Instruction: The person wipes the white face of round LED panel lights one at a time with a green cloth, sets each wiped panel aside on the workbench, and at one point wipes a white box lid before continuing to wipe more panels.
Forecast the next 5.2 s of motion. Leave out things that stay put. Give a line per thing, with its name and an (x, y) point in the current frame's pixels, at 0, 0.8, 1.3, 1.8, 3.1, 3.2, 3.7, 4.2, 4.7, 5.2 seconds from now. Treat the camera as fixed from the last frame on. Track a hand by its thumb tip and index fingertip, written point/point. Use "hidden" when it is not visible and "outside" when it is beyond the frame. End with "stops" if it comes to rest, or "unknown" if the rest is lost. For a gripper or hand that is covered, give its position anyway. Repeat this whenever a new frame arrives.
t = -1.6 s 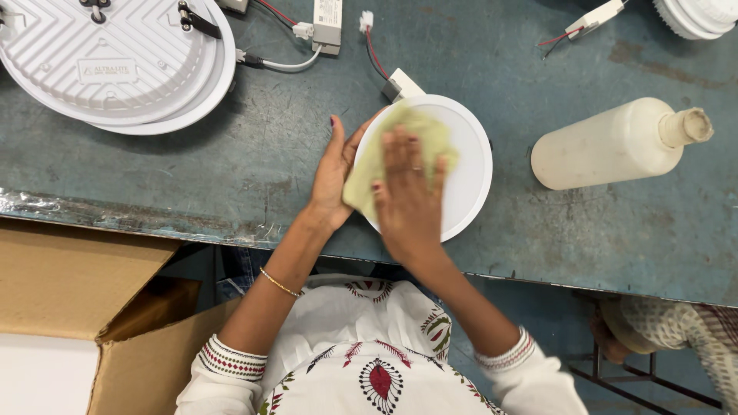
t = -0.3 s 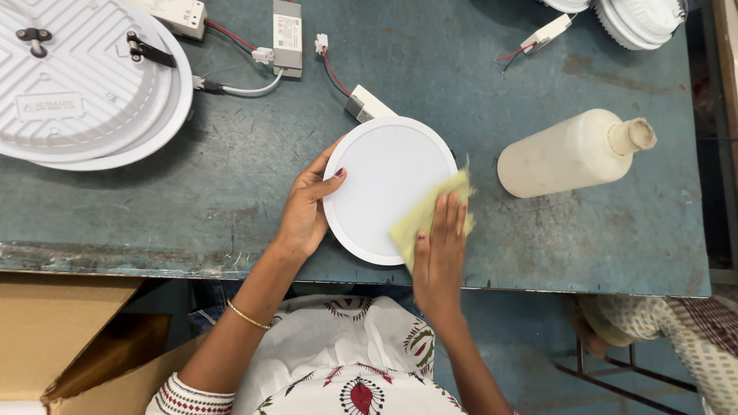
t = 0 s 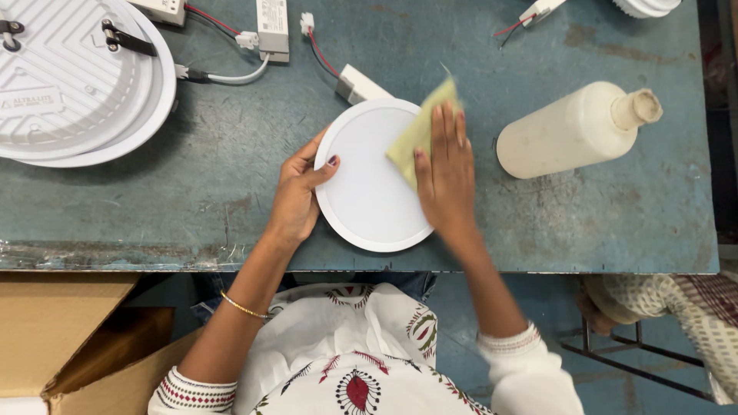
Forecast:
green cloth: (424, 136) (349, 232) (392, 217) (349, 231) (423, 167) (421, 192) (325, 192) (410, 227) (387, 218) (363, 205)
round white LED panel light with driver: (384, 175) (387, 181) (391, 175) (388, 180) (386, 193) (391, 181) stops
left hand: (338, 161)/(338, 127) (339, 163)/(341, 132) (338, 154)/(348, 132) (293, 136)/(343, 134) (321, 164)/(328, 135) (323, 163)/(320, 135) (326, 181)/(341, 178) (407, 262)/(411, 245) (389, 239)/(393, 212) (365, 212)/(368, 198)
right hand: (421, 157)/(439, 116) (329, 277)/(339, 222) (370, 236)/(386, 188) (332, 265)/(322, 221) (404, 181)/(403, 143) (410, 202)/(406, 165) (423, 288)/(416, 235) (514, 275)/(468, 207) (396, 320)/(405, 226) (509, 249)/(475, 164)

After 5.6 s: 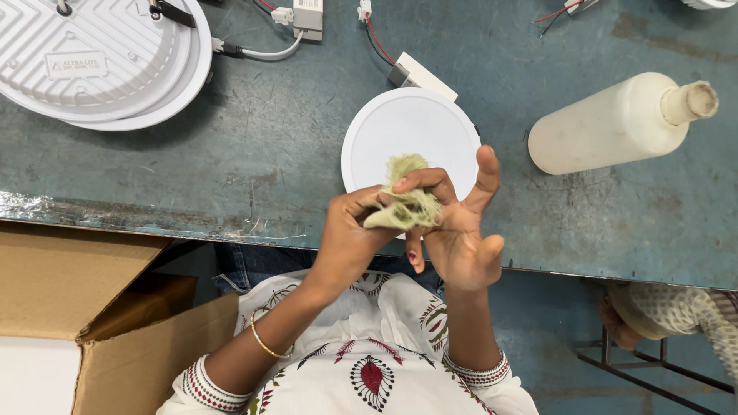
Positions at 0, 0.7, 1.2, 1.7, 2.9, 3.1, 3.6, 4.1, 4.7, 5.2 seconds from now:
green cloth: (406, 202) (389, 189) (411, 204) (339, 195) (378, 186) (392, 165) (478, 170) (463, 163) (465, 159) (457, 160)
round white LED panel light with driver: (412, 158) (412, 158) (412, 158) (418, 159) (273, 150) (273, 150) (273, 150) (286, 137) (339, 48) outside
left hand: (406, 220)/(411, 209) (395, 190)/(399, 182) (404, 223)/(401, 208) (330, 174)/(337, 151) (334, 163)/(355, 135) (371, 153)/(377, 109) (221, 106)/(201, 116) (231, 142)/(220, 139) (295, 24)/(299, 1) unknown
right hand: (513, 242)/(490, 145) (544, 204)/(497, 126) (514, 238)/(500, 140) (470, 156)/(484, 139) (439, 167)/(408, 168) (421, 182)/(412, 152) (491, 179)/(492, 144) (475, 168)/(475, 142) (478, 163)/(476, 138) (470, 162)/(467, 145)

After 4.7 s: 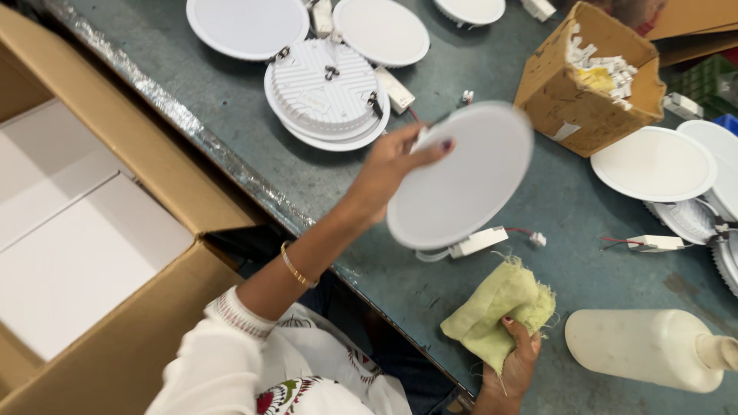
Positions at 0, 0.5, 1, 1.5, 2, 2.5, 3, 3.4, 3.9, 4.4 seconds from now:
green cloth: (499, 311) (490, 311) (491, 308) (491, 306) (491, 303) (490, 303) (483, 305) (525, 262) (497, 218) (488, 211)
round white LED panel light with driver: (459, 175) (374, 36) outside outside (262, 1) outside stops
right hand: (509, 320)/(516, 300) (501, 318)/(504, 304) (498, 316)/(505, 300) (499, 314)/(505, 299) (500, 313)/(507, 298) (499, 312)/(505, 300) (490, 316)/(497, 301) (538, 276)/(545, 257) (507, 227)/(517, 211) (498, 221)/(504, 210)

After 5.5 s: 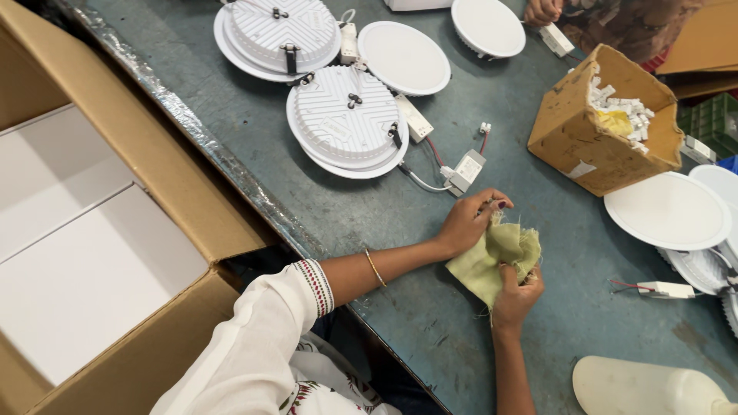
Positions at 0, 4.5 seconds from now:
green cloth: (496, 258) (482, 365)
right hand: (505, 262)/(512, 248) (490, 373)/(499, 363)

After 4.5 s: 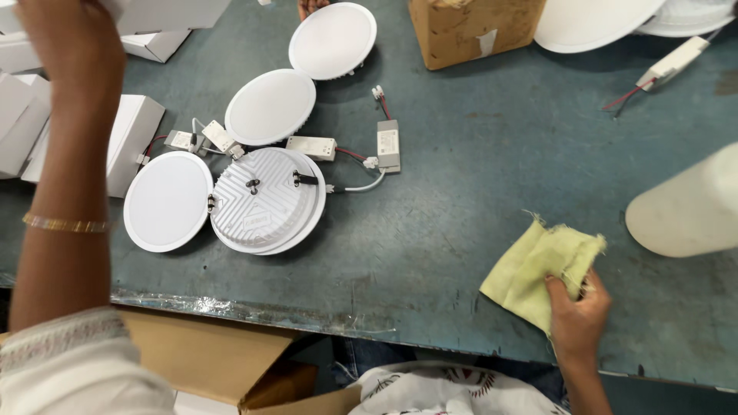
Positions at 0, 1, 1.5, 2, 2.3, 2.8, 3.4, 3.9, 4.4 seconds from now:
green cloth: (540, 272) (539, 276) (542, 275) (574, 266) (672, 276) (486, 270) (462, 211) (425, 286) (431, 269)
round white LED panel light with driver: (332, 40) (332, 40) (400, 98) (442, 162) (485, 227) (463, 256) (451, 255) (434, 243) (454, 244)
white cardboard box: hidden (205, 147) (210, 180) (210, 180) (210, 180) hidden hidden hidden hidden
right hand: (551, 275)/(554, 259) (551, 277)/(552, 261) (558, 275)/(559, 258) (587, 276)/(598, 259) (682, 292)/(699, 282) (505, 281)/(501, 243) (482, 231)/(474, 190) (447, 284)/(437, 245) (446, 265)/(438, 224)

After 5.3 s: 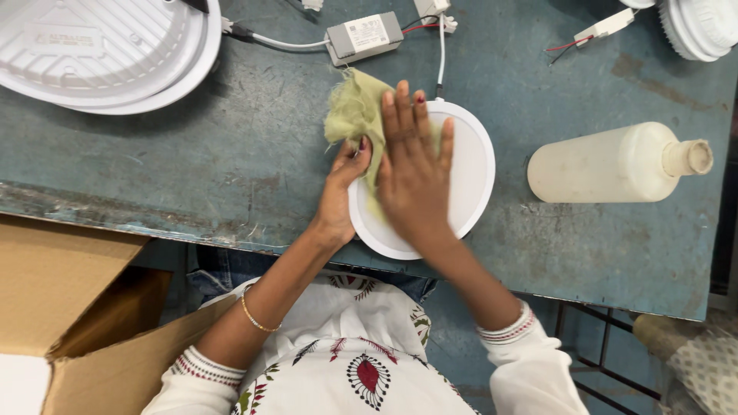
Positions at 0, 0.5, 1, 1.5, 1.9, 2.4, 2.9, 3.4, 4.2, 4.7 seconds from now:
green cloth: (371, 124) (484, 174) (394, 123) (458, 221) (459, 155) (362, 248) (375, 214) (383, 180) (394, 235) (461, 174)
left hand: (365, 144)/(377, 127) (370, 143)/(384, 124) (366, 143)/(376, 130) (367, 145)/(377, 128) (367, 144)/(378, 128) (358, 133)/(377, 122) (362, 133)/(376, 119) (343, 127)/(374, 115) (376, 136)/(382, 113) (367, 129)/(381, 115)
right hand: (392, 148)/(404, 97) (499, 179)/(518, 149) (388, 144)/(403, 94) (454, 233)/(473, 196) (457, 184)/(478, 145) (374, 260)/(358, 242) (389, 216)/(389, 179) (395, 184)/(397, 143) (401, 242)/(407, 202) (458, 194)/(481, 157)

